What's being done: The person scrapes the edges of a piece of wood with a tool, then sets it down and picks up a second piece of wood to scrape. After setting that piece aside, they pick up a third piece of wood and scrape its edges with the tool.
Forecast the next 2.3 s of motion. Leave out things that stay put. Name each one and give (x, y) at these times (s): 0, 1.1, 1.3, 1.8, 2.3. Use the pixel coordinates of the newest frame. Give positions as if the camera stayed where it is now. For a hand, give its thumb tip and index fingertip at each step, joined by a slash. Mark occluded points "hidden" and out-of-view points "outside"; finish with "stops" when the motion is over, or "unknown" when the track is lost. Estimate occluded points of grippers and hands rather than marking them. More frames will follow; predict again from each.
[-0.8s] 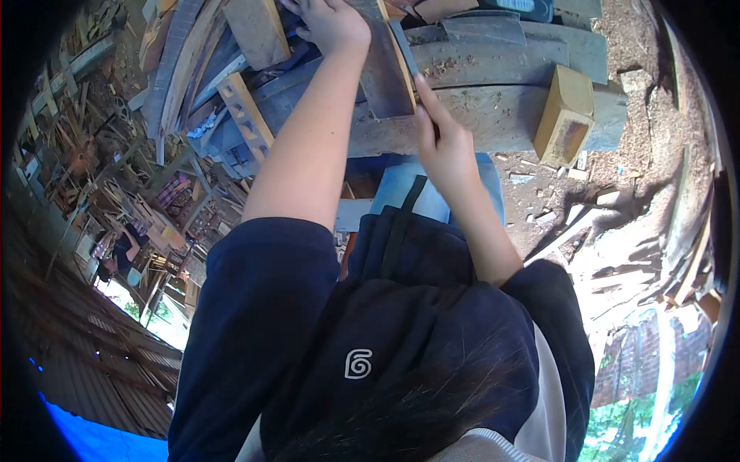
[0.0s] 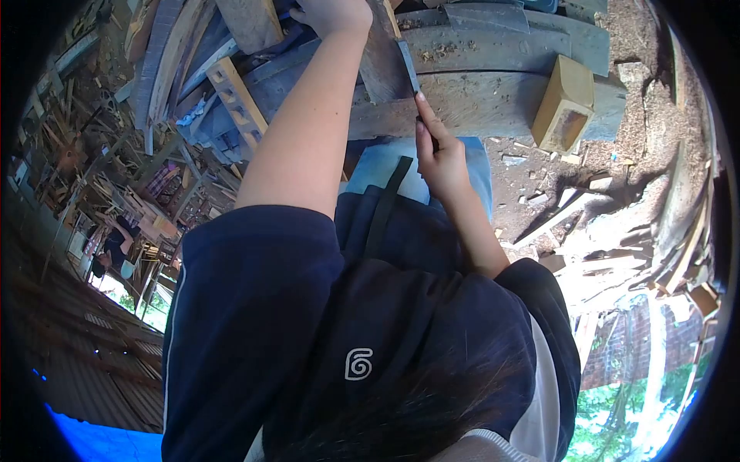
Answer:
metal file with dark handle: (415, 88) (417, 130) (473, 124) (541, 238) (528, 232)
flat grey-brown wooden board: hidden (376, 45) (379, 45) (332, 106) hidden
right hand: (417, 126)/(418, 95) (409, 108)/(406, 76) (463, 156)/(472, 125) (522, 257)/(512, 245) (503, 255)/(505, 250)

